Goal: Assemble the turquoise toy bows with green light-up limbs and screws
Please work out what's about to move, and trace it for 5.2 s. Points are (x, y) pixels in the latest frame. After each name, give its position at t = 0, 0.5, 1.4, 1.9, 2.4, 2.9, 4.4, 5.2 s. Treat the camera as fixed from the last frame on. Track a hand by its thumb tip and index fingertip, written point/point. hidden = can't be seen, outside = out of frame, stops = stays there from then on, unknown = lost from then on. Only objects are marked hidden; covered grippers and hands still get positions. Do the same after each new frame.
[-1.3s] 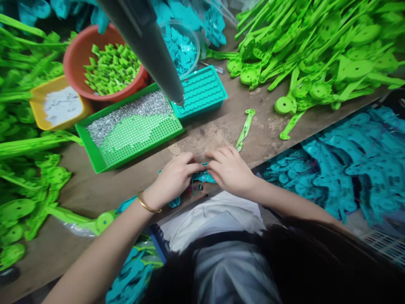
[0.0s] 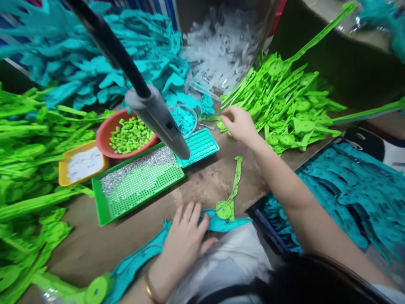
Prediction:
green limb lower half: (233, 193) (233, 193) (227, 178) (228, 178) (227, 182) (228, 180) (231, 186) (232, 185)
translucent plastic blade insert: hidden hidden (225, 176) (218, 181) (243, 168) (231, 183) (239, 183) (239, 183)
left hand: (213, 235)/(208, 217) (200, 221)/(200, 209) (219, 203)/(219, 197) (221, 203)/(222, 201) (230, 212)/(221, 199) (236, 218)/(220, 199) (231, 218)/(229, 202) (235, 219)/(229, 201)
right hand: (221, 118)/(219, 116) (204, 83)/(203, 73) (229, 192)/(228, 174) (224, 195)/(224, 181) (241, 169)/(240, 173) (229, 186)/(231, 186) (244, 140)/(246, 137) (327, 83)/(330, 79)

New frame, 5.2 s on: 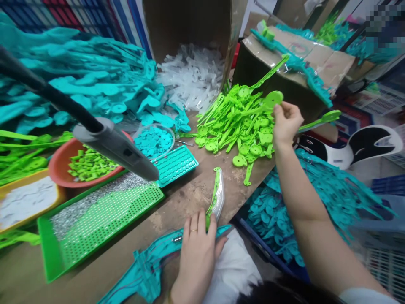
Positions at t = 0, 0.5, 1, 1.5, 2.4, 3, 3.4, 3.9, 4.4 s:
green limb cover half: hidden hidden hidden (283, 92) (221, 217) (226, 182) (230, 178) (214, 197) (213, 198)
left hand: (220, 233)/(213, 215) (219, 231)/(213, 215) (219, 232)/(213, 214) (219, 231)/(213, 215) (220, 232)/(217, 219) (217, 238)/(206, 218) (219, 238)/(205, 213) (209, 245)/(194, 221) (210, 244)/(194, 221)
right hand: (274, 107)/(276, 104) (230, 164)/(225, 164) (238, 161)/(229, 158) (298, 79)/(292, 78) (217, 222)/(213, 199) (221, 189)/(219, 175) (222, 184)/(222, 170) (204, 236)/(197, 215) (200, 236)/(195, 217)

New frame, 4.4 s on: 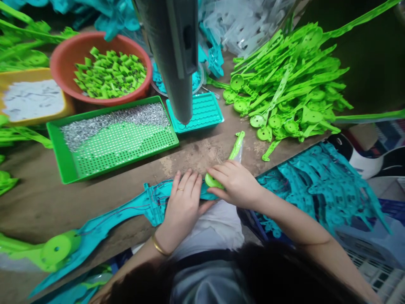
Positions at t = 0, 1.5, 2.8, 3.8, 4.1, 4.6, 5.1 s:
translucent plastic blade insert: (239, 154) (239, 154) (239, 154) (239, 154) (238, 167) (247, 165) (252, 168)
green limb cover half: (230, 160) (229, 161) (229, 161) (233, 157) (230, 163) (236, 161) (248, 159)
left hand: (214, 199)/(204, 176) (215, 199)/(202, 173) (216, 199)/(204, 175) (219, 198)/(222, 185) (219, 198)/(221, 185) (223, 200)/(223, 190) (245, 174)/(238, 182)
right hand: (208, 191)/(206, 172) (207, 193)/(205, 173) (208, 191)/(207, 169) (216, 192)/(208, 169) (237, 138)/(240, 128) (249, 136)/(249, 131) (251, 156)/(246, 149)

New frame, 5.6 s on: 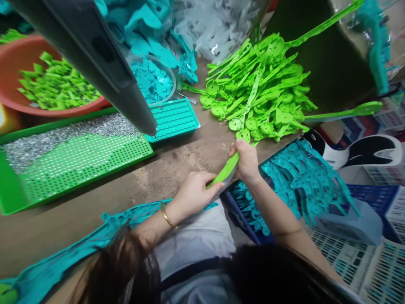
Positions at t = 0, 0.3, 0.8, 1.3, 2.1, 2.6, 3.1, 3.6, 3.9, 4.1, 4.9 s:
turquoise toy bow body: (117, 226) (120, 225) (118, 222) (108, 233) (106, 224) (121, 222) (123, 223) (117, 224) (116, 221) (115, 221) (120, 231)
translucent plastic blade insert: (230, 175) (231, 176) (232, 179) (234, 182) (244, 175) (231, 176) (225, 180) (222, 186) (221, 184) (219, 181) (203, 199)
green limb cover half: (227, 169) (228, 167) (228, 175) (226, 182) (237, 175) (229, 176) (227, 178) (220, 185) (218, 178) (213, 178) (176, 218)
left hand: (223, 184)/(219, 191) (223, 184)/(220, 189) (218, 193)/(214, 196) (206, 204)/(196, 198) (201, 200)/(199, 194) (202, 197)/(199, 192) (201, 197)/(197, 193) (198, 200)/(194, 196) (197, 201)/(193, 198) (199, 198)/(194, 193) (107, 233)/(113, 225)
right hand: (238, 140)/(231, 155) (216, 173)/(219, 173) (210, 192)/(212, 187) (210, 206)/(209, 181) (201, 210)/(198, 195) (210, 204)/(203, 188) (239, 137)/(232, 142) (224, 164)/(223, 159) (214, 171)/(216, 172) (230, 159)/(233, 150) (170, 237)/(173, 236)

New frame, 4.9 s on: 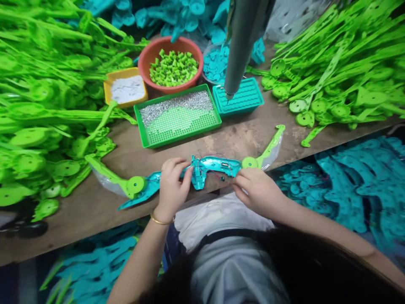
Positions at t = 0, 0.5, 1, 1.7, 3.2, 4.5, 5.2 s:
left hand: (193, 168)/(194, 166) (202, 162)/(204, 161) (204, 168)/(207, 167) (203, 171)/(206, 167) (208, 169)/(210, 166) (212, 172)/(211, 166) (212, 172)/(211, 166)
right hand: (231, 185)/(232, 187) (223, 182)/(221, 180) (206, 160)/(201, 160) (210, 151)/(203, 148) (213, 156)/(204, 153) (211, 160)/(208, 160) (212, 164)/(210, 164)

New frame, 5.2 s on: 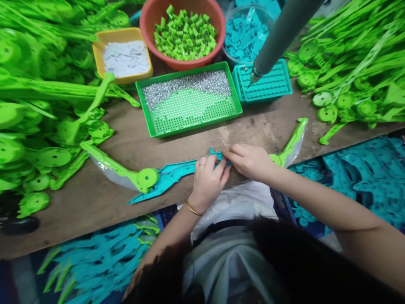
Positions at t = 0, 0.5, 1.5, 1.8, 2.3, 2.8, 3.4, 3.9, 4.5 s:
turquoise toy bow body: (214, 160) (212, 158) (216, 157) (216, 157) (215, 158) (216, 159) (216, 158) (219, 158) (222, 159)
left hand: (228, 167)/(226, 160) (227, 165)/(225, 158) (228, 163)/(228, 149) (227, 164)/(230, 153) (229, 164)/(231, 151) (231, 164)/(231, 151) (232, 165)/(231, 152) (236, 158)/(236, 154) (241, 161)/(240, 158)
right hand: (229, 159)/(224, 158) (225, 153)/(219, 149) (264, 146)/(264, 150) (260, 149)/(255, 151) (260, 140)/(255, 142) (258, 158)/(257, 160) (251, 152)/(246, 154) (251, 162)/(244, 161) (251, 167)/(247, 164)

